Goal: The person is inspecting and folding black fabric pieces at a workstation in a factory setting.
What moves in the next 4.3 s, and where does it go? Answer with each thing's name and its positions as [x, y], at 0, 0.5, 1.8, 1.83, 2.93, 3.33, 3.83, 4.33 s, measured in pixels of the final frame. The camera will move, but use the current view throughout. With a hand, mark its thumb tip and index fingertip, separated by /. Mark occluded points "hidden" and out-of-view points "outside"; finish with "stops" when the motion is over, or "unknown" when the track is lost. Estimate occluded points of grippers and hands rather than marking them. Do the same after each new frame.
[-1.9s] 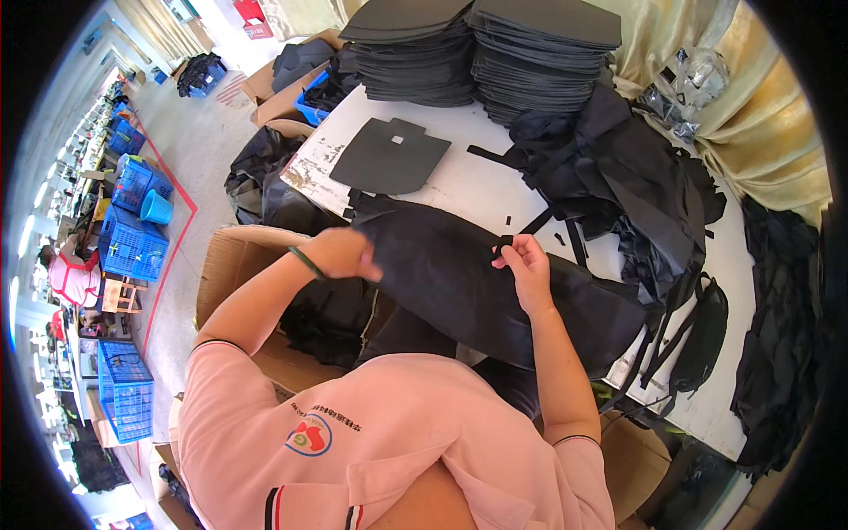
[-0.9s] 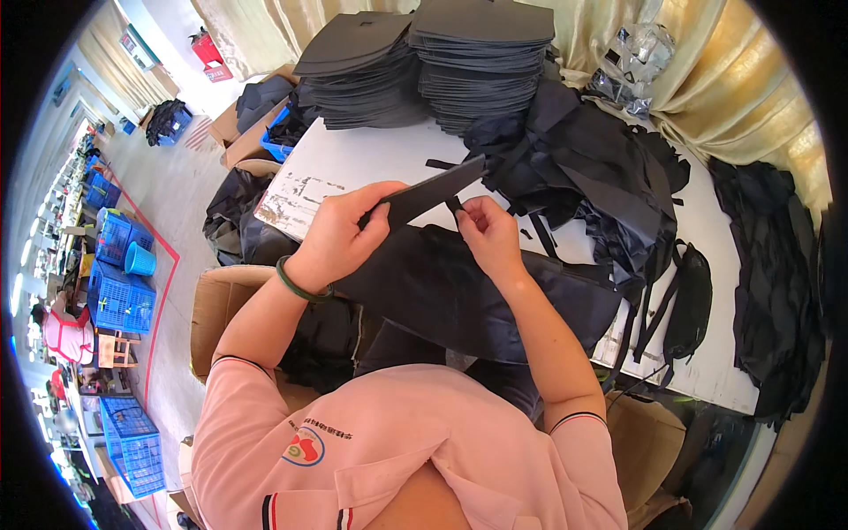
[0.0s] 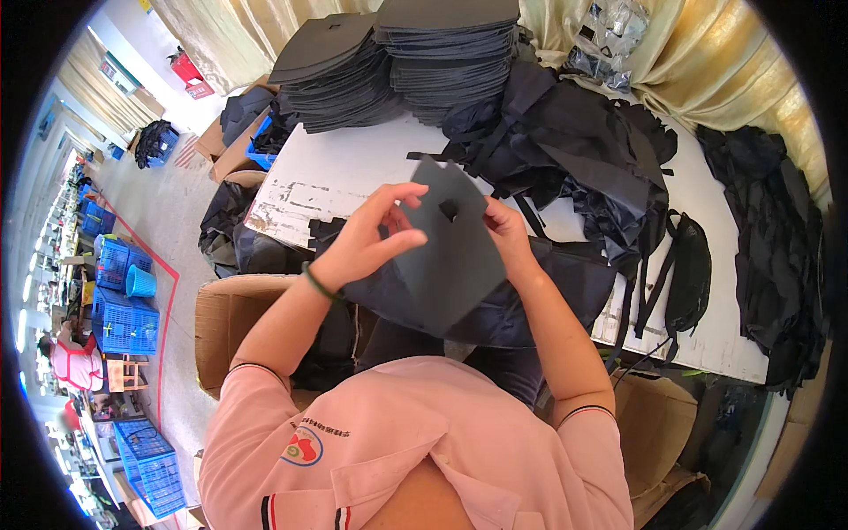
dark gray slotted foam panel: [447, 249] [476, 268] [523, 294] [523, 294] [536, 286] [533, 273] stops
black fabric piece with strap: [457, 294] [451, 294] [440, 272] stops
left hand: [423, 251]/[433, 218] [451, 228]/[442, 222] [504, 274]/[530, 256] [505, 275]/[532, 256] [484, 335]/[522, 321] [352, 153]/[361, 158] [333, 123]/[342, 126] [332, 126]/[334, 126]
right hand: [462, 218]/[455, 212] [487, 256]/[474, 235] [541, 276]/[549, 242] [542, 276]/[549, 242] [581, 298]/[600, 283] [625, 289]/[651, 279] [464, 180]/[468, 158] [403, 122]/[418, 125]

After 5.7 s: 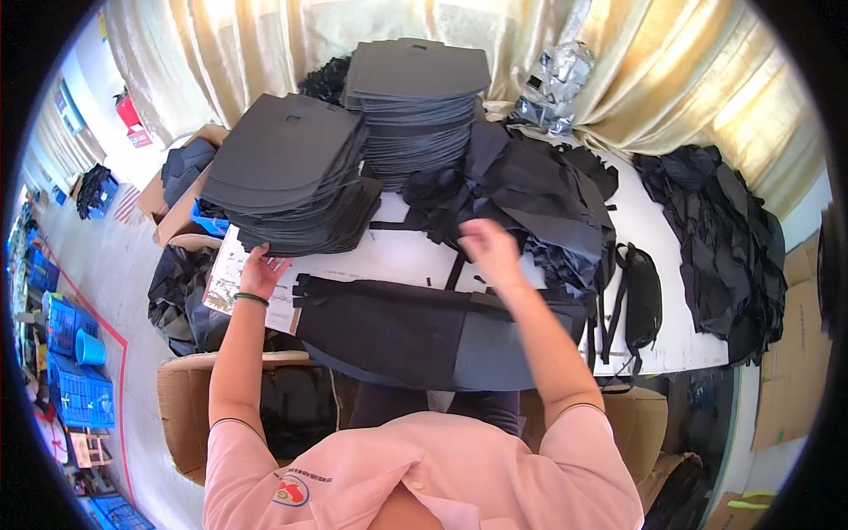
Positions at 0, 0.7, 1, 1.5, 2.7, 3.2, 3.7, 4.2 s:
black fabric piece with strap: [537, 199] [563, 210] [533, 248] [482, 296] [438, 359] [442, 340] [434, 338] [450, 351]
left hand: [264, 245]/[267, 243] [425, 280]/[420, 246] [520, 258]/[519, 225] [488, 225]/[491, 195] [316, 318]/[301, 306] [327, 297]/[311, 290] [291, 274]/[291, 263] [418, 304]/[426, 276]
right hand: [467, 242]/[469, 228] [578, 198]/[572, 195] [545, 175]/[536, 152] [499, 241]/[521, 228] [552, 342]/[555, 332] [495, 370]/[492, 325] [498, 372]/[492, 326] [480, 345]/[478, 302]

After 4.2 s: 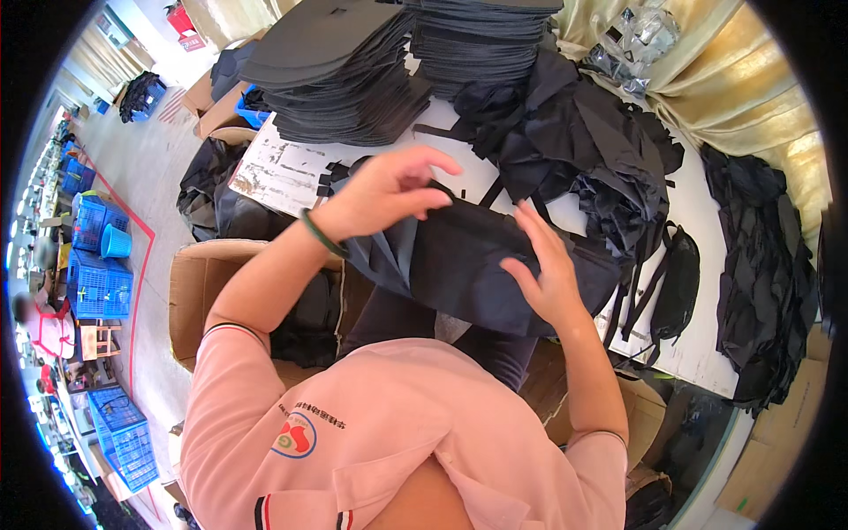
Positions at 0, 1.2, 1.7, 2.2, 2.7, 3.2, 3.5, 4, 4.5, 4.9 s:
dark gray slotted foam panel: [325, 36] [325, 36] [316, 35] [472, 154] [462, 256] [503, 267] [520, 280] stops
black fabric piece with strap: [464, 258] [445, 247] [447, 243] [469, 263] [479, 276] [410, 244] [424, 252] [434, 253] stops
left hand: [442, 202]/[457, 174] [322, 118]/[312, 94] [314, 57]/[321, 39] [383, 192]/[405, 168] [466, 223]/[474, 207] [328, 150]/[328, 149] [281, 165]/[276, 157] [512, 257]/[529, 243] [508, 261]/[535, 249] [524, 266]/[559, 236]
right hand: [501, 271]/[510, 222] [528, 216]/[517, 210] [491, 215]/[485, 209] [501, 180]/[504, 179] [495, 215]/[479, 227] [537, 248]/[540, 228] [546, 264]/[556, 243] [542, 268]/[562, 245] [545, 267]/[561, 255] [549, 262]/[566, 247]

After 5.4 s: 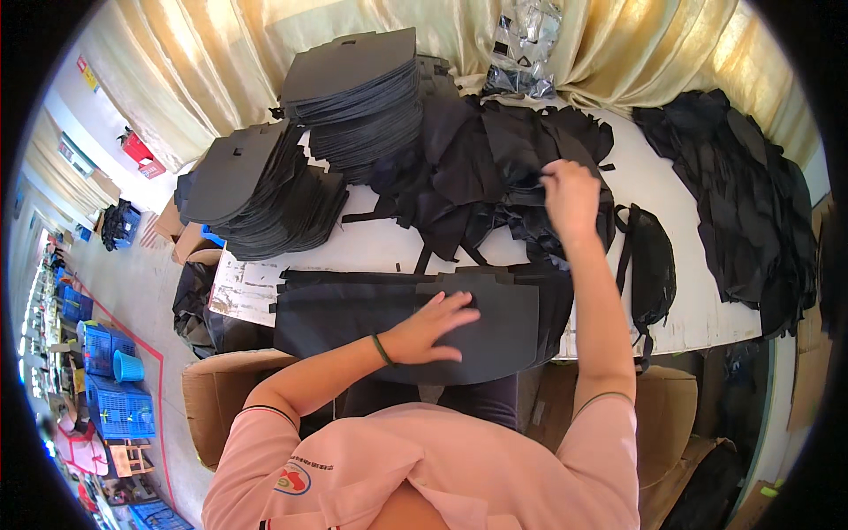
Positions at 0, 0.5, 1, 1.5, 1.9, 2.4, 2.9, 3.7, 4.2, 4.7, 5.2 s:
black fabric piece with strap: [523, 152] [422, 194] [386, 169] [360, 149] [293, 145] [385, 142] [400, 329] [433, 130] [391, 341] [406, 330] [405, 325]
left hand: [456, 354]/[471, 307] [435, 234]/[385, 175] [363, 162]/[369, 135] [384, 199]/[378, 145] [426, 242]/[426, 183] [372, 268]/[380, 252] [292, 310]/[294, 315] [385, 325]/[399, 296] [274, 324]/[270, 302] [324, 290]/[322, 271] [282, 292]/[283, 279]
right hand: [545, 183]/[549, 173] [425, 144]/[414, 117] [434, 130]/[324, 74] [314, 80]/[309, 64] [133, 42]/[179, 15] unknown

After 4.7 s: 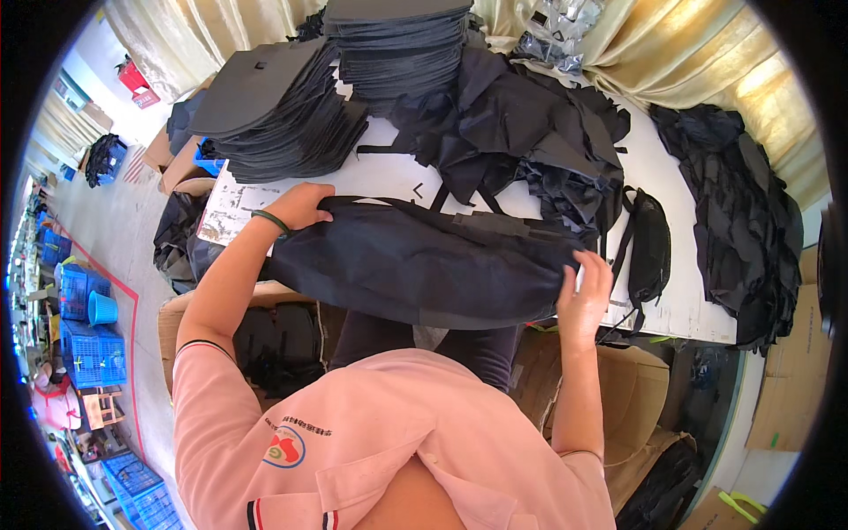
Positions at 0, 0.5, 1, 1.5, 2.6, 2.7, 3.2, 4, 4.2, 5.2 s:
dark gray slotted foam panel: [253, 85] [253, 85] [253, 85] [253, 85] [253, 85] [253, 85] [256, 85] [372, 187] [384, 193] [471, 268]
black fabric piece with strap: [417, 268] [414, 264] [402, 266] [407, 266] [391, 268] [390, 263] [393, 262] [422, 266] [423, 268] [383, 265]
left hand: [328, 220]/[328, 201] [284, 218]/[286, 205] [278, 196]/[280, 192] [260, 203]/[262, 200] [336, 169]/[323, 152] [274, 119]/[258, 89] [260, 116]/[260, 95] [307, 233]/[326, 207] [319, 242]/[338, 215] [240, 195]/[242, 191]
right hand: [562, 272]/[570, 256] [462, 320]/[460, 263] [470, 277]/[473, 230] [458, 287]/[467, 234] [381, 204]/[374, 204] [391, 199]/[387, 200] [385, 205]/[380, 203] [414, 183]/[413, 180] [420, 195]/[418, 190] [490, 236]/[481, 208]

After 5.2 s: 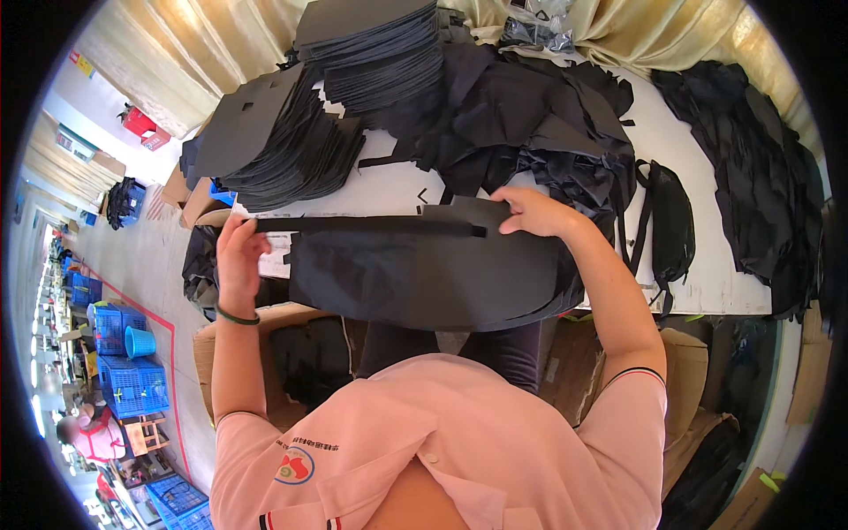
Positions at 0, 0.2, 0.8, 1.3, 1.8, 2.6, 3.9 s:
dark gray slotted foam panel: [485, 268] [499, 271] [494, 271] [493, 279] [500, 277] stops
black fabric piece with strap: hidden hidden hidden [530, 107] [530, 107] [492, 102] [337, 62]
left hand: [248, 226]/[249, 222] [257, 232]/[250, 224] [478, 251]/[501, 232] [479, 248]/[505, 219] [467, 323]/[499, 277] [407, 109]/[409, 103] [458, 157]/[446, 99]
right hand: [500, 233]/[488, 205] [517, 238]/[507, 208] [511, 247]/[502, 206] [512, 250]/[504, 210] [548, 154]/[545, 117] [477, 157]/[488, 155] [197, 25]/[140, 33]

